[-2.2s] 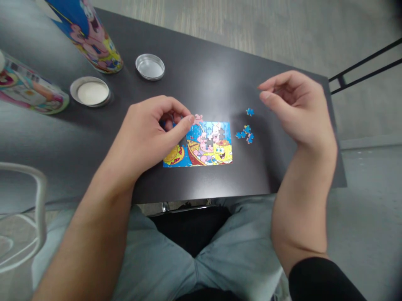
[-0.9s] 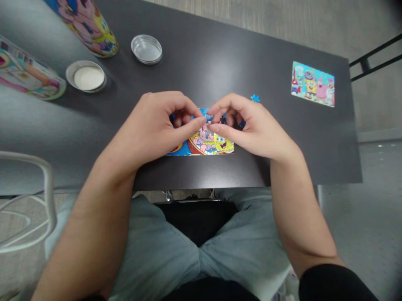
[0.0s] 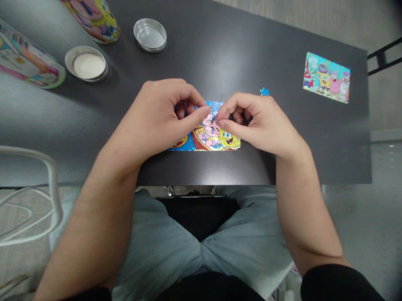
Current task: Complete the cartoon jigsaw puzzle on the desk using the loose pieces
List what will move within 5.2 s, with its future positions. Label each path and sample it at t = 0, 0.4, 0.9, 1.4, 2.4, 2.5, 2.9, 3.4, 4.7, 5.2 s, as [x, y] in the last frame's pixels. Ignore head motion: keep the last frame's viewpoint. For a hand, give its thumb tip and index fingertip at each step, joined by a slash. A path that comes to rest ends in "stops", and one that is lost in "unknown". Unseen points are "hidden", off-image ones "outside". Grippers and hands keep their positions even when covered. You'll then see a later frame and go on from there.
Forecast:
blue and pink puzzle piece: hidden hidden hidden hidden [265, 118] [267, 116] [274, 116] [270, 119] [228, 117] [228, 114]
left hand: [209, 113]/[204, 118] [209, 113]/[204, 118] [211, 114]/[202, 118] [210, 123]/[205, 123] [194, 98]/[192, 104] [195, 96]/[192, 103] [194, 94]/[191, 99] [197, 92]/[193, 99] [188, 84]/[184, 88] [189, 85]/[181, 92]
right hand: [213, 130]/[219, 126] [213, 124]/[222, 122] [211, 122]/[222, 119] [215, 123]/[220, 121] [256, 123]/[269, 110] [261, 121]/[273, 108] [261, 123]/[275, 119] [263, 117]/[276, 111] [220, 119]/[229, 116] [225, 113]/[234, 105]

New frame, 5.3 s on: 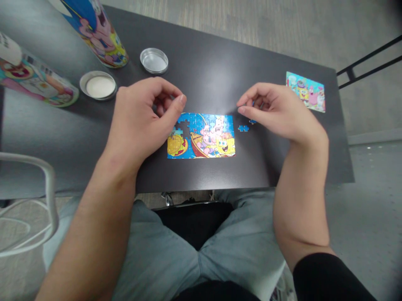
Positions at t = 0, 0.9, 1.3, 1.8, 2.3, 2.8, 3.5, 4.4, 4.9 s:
long blue puzzle piece: [244, 129] [242, 131] [225, 128] [211, 119] [177, 97] [185, 99] [187, 100] [169, 98] [173, 99]
blue and yellow puzzle piece: [252, 122] [252, 122] [252, 122] [252, 122] [252, 122] [252, 118] [242, 122] [184, 129] [183, 133]
left hand: [187, 100]/[181, 106] [191, 101]/[184, 105] [202, 126]/[200, 115] [205, 128]/[201, 124] [178, 105]/[172, 100] [186, 109]/[179, 102] [188, 108]/[181, 103] [169, 107]/[164, 101] [175, 108]/[168, 102]
right hand: [229, 116]/[238, 111] [239, 140]/[242, 133] [221, 140]/[227, 121] [210, 129]/[218, 109] [245, 126]/[257, 116] [243, 127]/[254, 118] [237, 131]/[244, 122] [180, 137]/[185, 128] [184, 140]/[190, 132]

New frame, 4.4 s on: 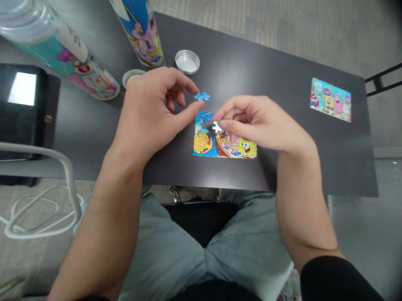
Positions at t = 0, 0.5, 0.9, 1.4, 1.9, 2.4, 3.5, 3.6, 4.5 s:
long blue puzzle piece: [202, 96] [204, 98] [210, 103] [211, 102] [209, 102] stops
blue and yellow puzzle piece: [217, 127] [212, 131] [216, 129] [211, 131] [213, 131] [216, 128] [211, 126] [209, 129] [210, 132]
left hand: [201, 105]/[196, 99] [206, 106]/[199, 100] [209, 111]/[205, 106] [208, 111]/[205, 104] [209, 111]/[204, 104] [212, 109]/[203, 104] stops

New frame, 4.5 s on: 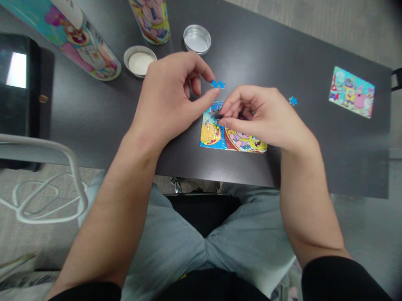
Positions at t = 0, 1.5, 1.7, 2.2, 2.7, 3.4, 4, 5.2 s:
long blue puzzle piece: [218, 84] [226, 104] [226, 103] [227, 101] [222, 98] [218, 111] hidden hidden
small blue puzzle piece: [293, 100] [293, 100] [293, 100] [293, 100] [293, 100] [293, 100] [293, 100] [234, 93]
left hand: [223, 95]/[214, 88] [229, 112]/[222, 105] [229, 114]/[221, 104] [229, 104]/[216, 110] [226, 94]/[209, 103] [205, 96]/[204, 97] [213, 109]/[211, 106] [209, 81]/[203, 91]
right hand: [220, 127]/[222, 119] [224, 93]/[230, 91] [220, 110]/[230, 94] [220, 108]/[230, 93] [220, 105]/[225, 101] [222, 116]/[220, 113] [300, 90]/[302, 84] [223, 107]/[235, 92]

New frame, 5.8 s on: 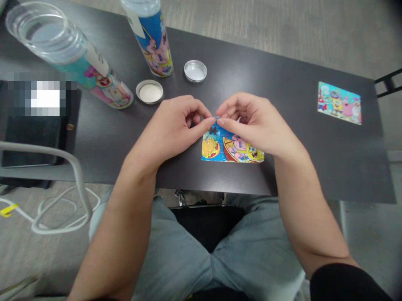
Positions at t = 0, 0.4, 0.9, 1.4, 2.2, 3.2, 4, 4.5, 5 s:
cartoon boat jigsaw puzzle: [232, 141] [232, 141] [232, 141] [232, 141] [232, 141] [232, 141] [232, 141] [233, 137] [307, 132]
small blue puzzle piece: [216, 120] [211, 127] [212, 128] hidden hidden hidden hidden hidden hidden
left hand: [212, 123]/[209, 126] [203, 123]/[202, 126] [205, 129]/[203, 128] [216, 136]/[203, 130] [200, 111]/[196, 113] [209, 157]/[198, 120] [209, 159]/[194, 118] [209, 160]/[193, 116] [207, 157]/[190, 113]
right hand: [210, 128]/[219, 120] [213, 133]/[216, 132] [217, 130]/[217, 129] [217, 122]/[219, 123] [278, 113]/[274, 117] [284, 155]/[280, 136] [269, 154]/[272, 133] [228, 157]/[230, 129] [300, 153]/[304, 132]

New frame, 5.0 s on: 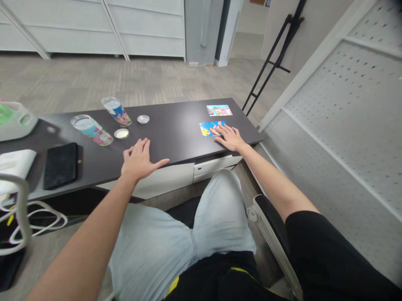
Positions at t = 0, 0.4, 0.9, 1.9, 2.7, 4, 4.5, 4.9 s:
cartoon boat jigsaw puzzle: [214, 128] [229, 126] stops
right hand: [215, 138]/[215, 129] [230, 135]/[230, 126] [225, 145]/[228, 130] [222, 181]/[222, 177] stops

